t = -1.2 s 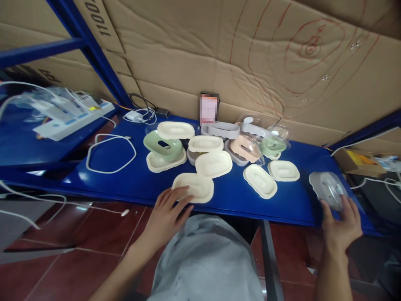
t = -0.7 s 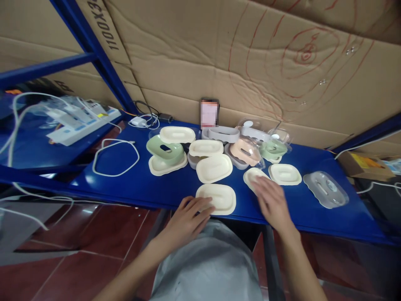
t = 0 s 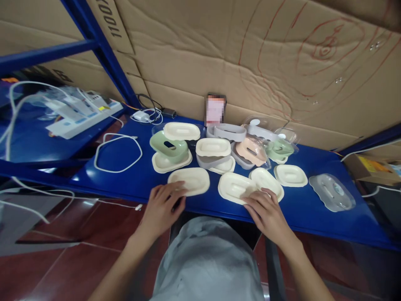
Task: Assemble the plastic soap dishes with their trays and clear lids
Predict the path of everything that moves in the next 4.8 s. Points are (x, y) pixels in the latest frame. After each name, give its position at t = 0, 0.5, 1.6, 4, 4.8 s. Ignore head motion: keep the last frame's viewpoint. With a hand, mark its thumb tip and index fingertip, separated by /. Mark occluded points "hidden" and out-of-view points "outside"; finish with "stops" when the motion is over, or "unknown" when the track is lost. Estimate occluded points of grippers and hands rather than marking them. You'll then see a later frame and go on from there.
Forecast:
grey slotted soap dish: (209, 161) (216, 163) (231, 195) hidden (312, 157)
pink slotted soap dish: (251, 152) (251, 152) (251, 152) (251, 152) (276, 181)
clear plastic lid: (253, 148) (253, 148) (253, 148) hidden (313, 154)
left hand: (184, 197)/(189, 193) (209, 167)/(211, 161) (222, 213)/(224, 208) (190, 201)/(196, 193) (211, 218)/(219, 217)
right hand: (248, 206)/(241, 199) (240, 208)/(234, 200) (240, 210)/(233, 198) unknown

